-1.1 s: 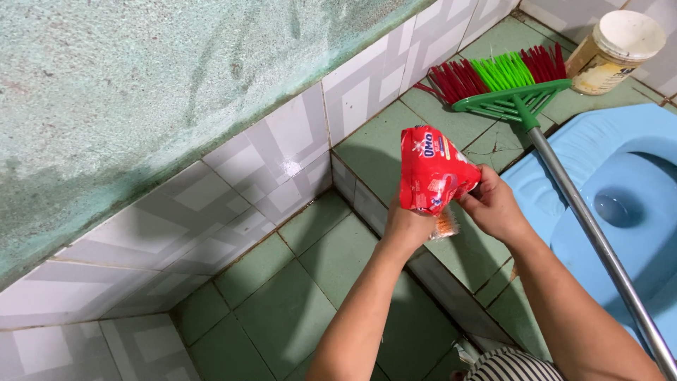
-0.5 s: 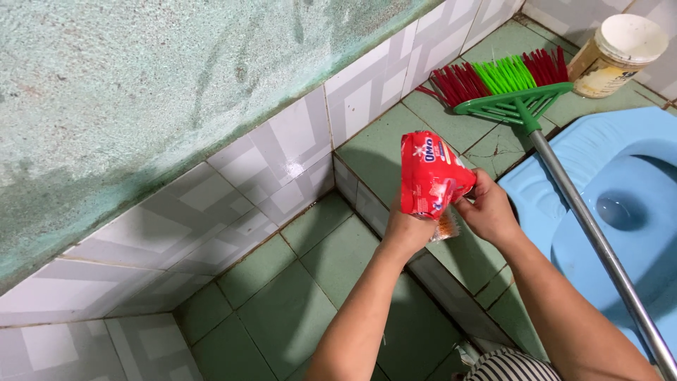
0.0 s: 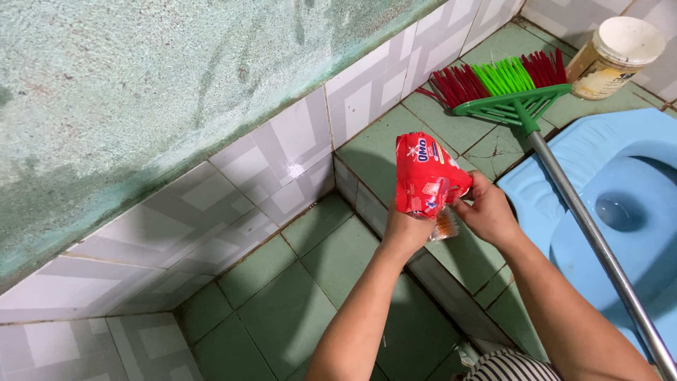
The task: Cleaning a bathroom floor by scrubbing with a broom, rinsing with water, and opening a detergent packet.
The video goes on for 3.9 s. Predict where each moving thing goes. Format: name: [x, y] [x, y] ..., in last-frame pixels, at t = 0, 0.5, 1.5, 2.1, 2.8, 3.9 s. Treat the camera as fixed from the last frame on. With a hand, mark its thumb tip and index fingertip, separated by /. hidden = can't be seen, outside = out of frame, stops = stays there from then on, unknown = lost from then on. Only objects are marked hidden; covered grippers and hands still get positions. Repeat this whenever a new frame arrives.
red OMO detergent packet: [428, 175] [429, 174] [423, 175] [413, 167] [417, 159] [412, 114]
left hand: [437, 198]/[428, 184] [441, 203]/[432, 188] [437, 198]/[421, 176] [436, 191]/[423, 171] [441, 206]/[430, 188] [357, 204]/[354, 195]
right hand: [448, 202]/[454, 189] [452, 202]/[456, 190] [436, 209]/[437, 188] [441, 209]/[444, 205] [458, 143]/[451, 153] [421, 243]/[458, 184]

